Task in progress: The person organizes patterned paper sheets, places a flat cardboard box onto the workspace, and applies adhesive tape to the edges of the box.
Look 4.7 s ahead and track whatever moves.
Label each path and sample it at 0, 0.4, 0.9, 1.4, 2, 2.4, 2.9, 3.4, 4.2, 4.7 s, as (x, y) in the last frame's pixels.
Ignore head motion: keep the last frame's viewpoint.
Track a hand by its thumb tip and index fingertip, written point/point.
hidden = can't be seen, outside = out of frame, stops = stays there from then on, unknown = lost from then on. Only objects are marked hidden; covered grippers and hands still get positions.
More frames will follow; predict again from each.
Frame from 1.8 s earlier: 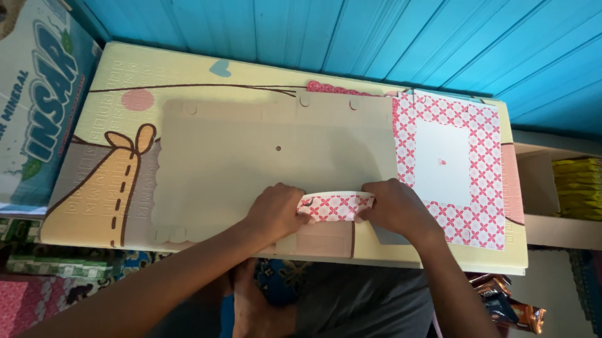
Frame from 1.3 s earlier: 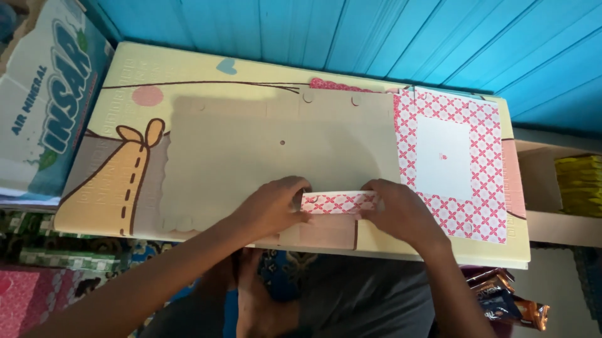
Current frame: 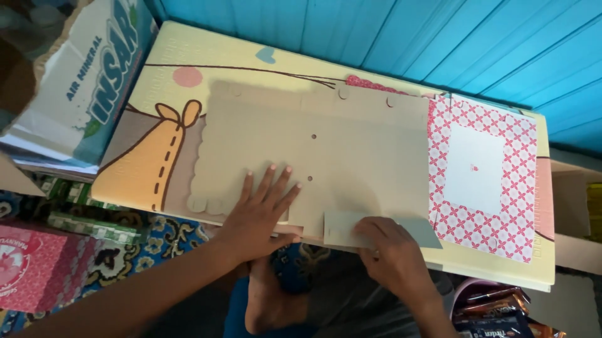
left hand: (297, 238)/(298, 185) (295, 235)/(298, 200) (291, 224)/(290, 210) (293, 211)/(282, 208) (294, 205)/(291, 194) (293, 213)/(295, 160) (292, 217)/(293, 160) (292, 227)/(292, 161) stops
right hand: (366, 252)/(358, 231) (328, 253)/(333, 216) (309, 237)/(305, 206) (322, 228)/(313, 206) (313, 208)/(309, 201) (311, 197)/(308, 194) (294, 212)/(293, 203) (296, 199)/(297, 198) (287, 198)/(293, 196) (311, 197)/(310, 192)

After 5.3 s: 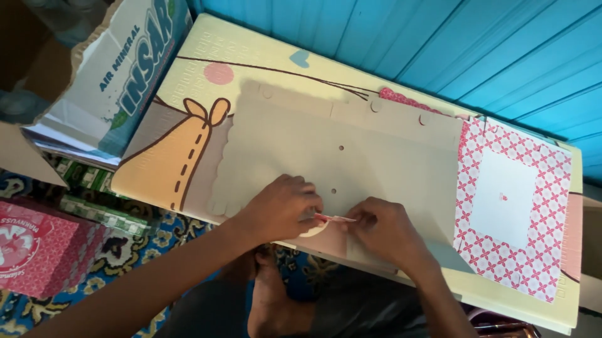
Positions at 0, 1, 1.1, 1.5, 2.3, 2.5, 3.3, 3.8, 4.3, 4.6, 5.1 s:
flat cardboard box blank with pink patterned side: (340, 170) (340, 171) (339, 171) (339, 170) (340, 171) (340, 171) (392, 179) stops
left hand: (318, 225)/(313, 214) (322, 220)/(317, 217) (323, 218)/(317, 215) (324, 220)/(322, 212) (321, 215)/(320, 208) (325, 221)/(325, 207) (315, 242)/(322, 213) (305, 243)/(310, 236) (299, 240)/(308, 235) (296, 240)/(306, 237) (307, 214)/(303, 229)
right hand: (354, 227)/(352, 219) (347, 224)/(343, 217) (347, 223)/(345, 215) (347, 222)/(343, 211) (342, 216)/(339, 206) (345, 216)/(343, 207) (395, 244)/(400, 222) (364, 249)/(363, 231) (362, 246)/(361, 235) (364, 244)/(360, 234) (362, 227)/(360, 226)

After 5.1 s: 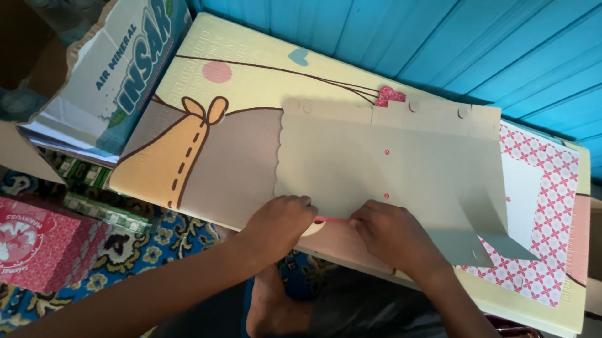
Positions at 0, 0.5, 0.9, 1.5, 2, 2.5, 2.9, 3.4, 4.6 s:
left hand: (301, 210)/(297, 226) (299, 216)/(302, 221) (289, 224)/(302, 220) (299, 210)/(300, 221) (305, 214)/(300, 218) (303, 209)/(297, 219) (303, 214)/(298, 216) (299, 216)/(299, 212) (295, 222)/(297, 215)
right hand: (357, 224)/(356, 224) (360, 229)/(358, 222) (373, 228)/(370, 223) (355, 223)/(354, 222) (359, 225)/(354, 220) (363, 223)/(360, 219) (352, 221)/(347, 218) (343, 219)/(339, 217) (325, 216)/(321, 214)

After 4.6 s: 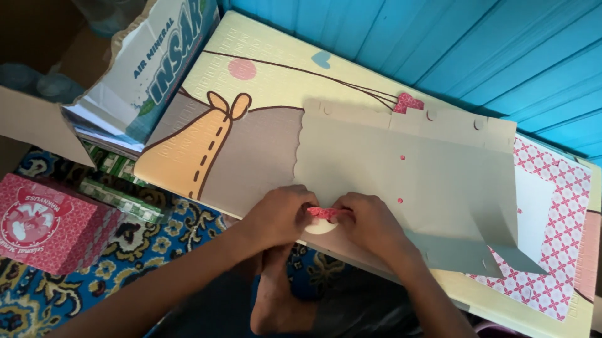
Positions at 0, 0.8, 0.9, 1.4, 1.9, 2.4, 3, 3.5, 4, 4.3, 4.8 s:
left hand: (311, 220)/(313, 213) (310, 215)/(313, 211) (311, 216)/(312, 212) (305, 218)/(308, 213) (302, 222)/(306, 215) (299, 223)/(306, 215) (294, 222)/(303, 213) (300, 219)/(305, 210) (306, 218)/(306, 209) (305, 216)/(308, 208) (303, 210)/(305, 208)
right hand: (340, 217)/(335, 214) (484, 305)/(488, 300) unknown

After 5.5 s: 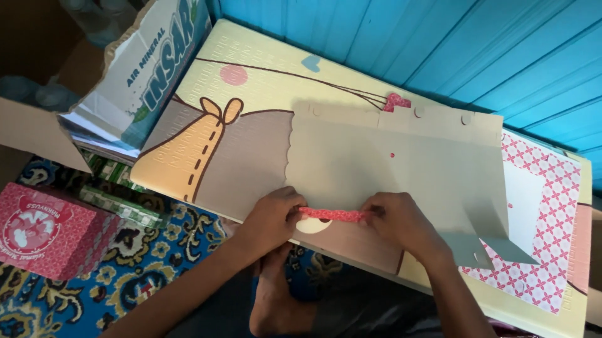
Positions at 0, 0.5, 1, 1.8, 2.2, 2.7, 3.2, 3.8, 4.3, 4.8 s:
flat cardboard box blank with pink patterned side: (393, 177) (392, 176) (391, 176) (394, 175) (396, 173) (401, 168) (399, 167) stops
left hand: (301, 212)/(305, 212) (300, 211)/(300, 212) (300, 211)/(299, 211) (307, 212)/(307, 162) (307, 208)/(307, 159) (306, 212)/(309, 161) (303, 213)/(308, 159) (305, 215)/(309, 161) (303, 218)/(309, 163) (291, 223)/(288, 205)
right hand: (371, 218)/(362, 215) (339, 211)/(334, 210) (320, 212)/(322, 216) (314, 216)/(313, 209) (317, 208)/(313, 210) (330, 205)/(325, 204) (328, 202)/(323, 200) (314, 202)/(317, 205) (316, 206)/(318, 205) (323, 217)/(317, 203)

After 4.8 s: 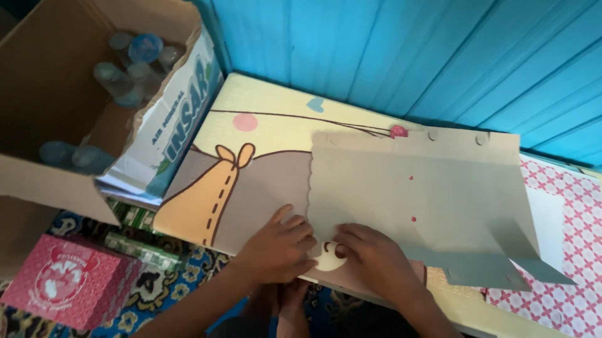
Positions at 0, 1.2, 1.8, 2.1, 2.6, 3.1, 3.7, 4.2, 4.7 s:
left hand: (314, 262)/(310, 244) (295, 243)/(300, 244) (304, 242)/(305, 242) (292, 244)/(305, 242) (301, 232)/(308, 231) (302, 223)/(308, 221) (305, 225)/(305, 223) (322, 258)/(324, 239) (322, 243)/(325, 243)
right hand: (345, 253)/(337, 240) (343, 255)/(335, 244) (345, 256)/(335, 243) (345, 255)/(335, 243) (343, 254)/(335, 243) (342, 253)/(335, 243) (342, 253)/(334, 242) (379, 260)/(370, 252) (396, 251)/(391, 247)

